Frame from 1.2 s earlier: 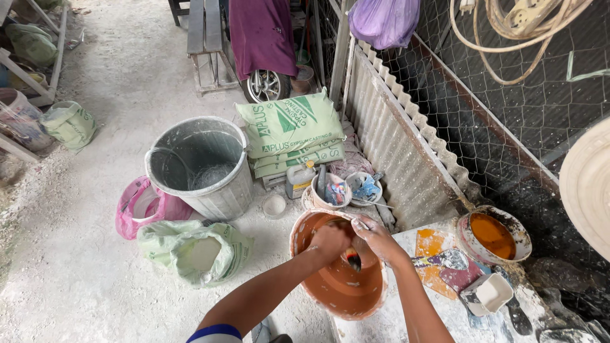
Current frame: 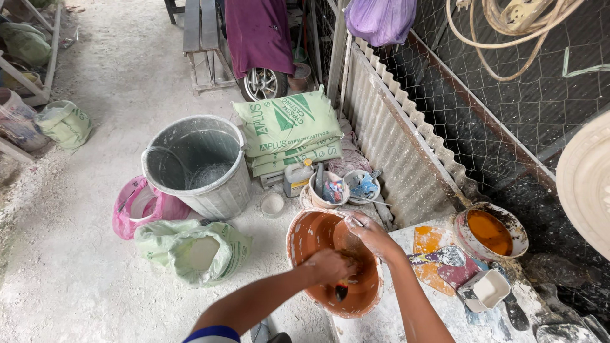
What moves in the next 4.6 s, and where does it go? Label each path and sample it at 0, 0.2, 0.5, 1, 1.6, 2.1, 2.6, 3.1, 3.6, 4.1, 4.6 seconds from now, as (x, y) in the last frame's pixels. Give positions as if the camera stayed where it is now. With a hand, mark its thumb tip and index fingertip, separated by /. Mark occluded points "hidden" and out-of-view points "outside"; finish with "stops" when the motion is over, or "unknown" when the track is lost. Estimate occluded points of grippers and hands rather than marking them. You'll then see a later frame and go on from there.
orange plastic basin: (335, 262) (333, 264) (336, 262) (335, 262) (334, 264) (378, 260) (444, 267) (466, 276) outside outside outside
wide paintbrush with yellow bristles: (343, 279) (339, 254) (350, 260) (351, 267) (343, 271) (299, 228) (322, 225) (435, 284) (489, 295) (561, 240) (580, 241)
left hand: (341, 271)/(356, 266) (328, 247)/(338, 235) (362, 268)/(360, 262) (361, 277)/(353, 283) (352, 275)/(347, 283) (303, 220)/(304, 216) (322, 219)/(323, 216) (438, 289)/(436, 276) (480, 304)/(470, 297) (556, 243)/(550, 240) (537, 272)/(534, 261)
right hand: (347, 222)/(349, 213) (350, 221)/(348, 214) (357, 219)/(355, 214) (357, 220)/(357, 215) (360, 226)/(364, 221) (425, 258)/(419, 253) (456, 308)/(460, 297) (497, 329)/(493, 323) outside outside outside

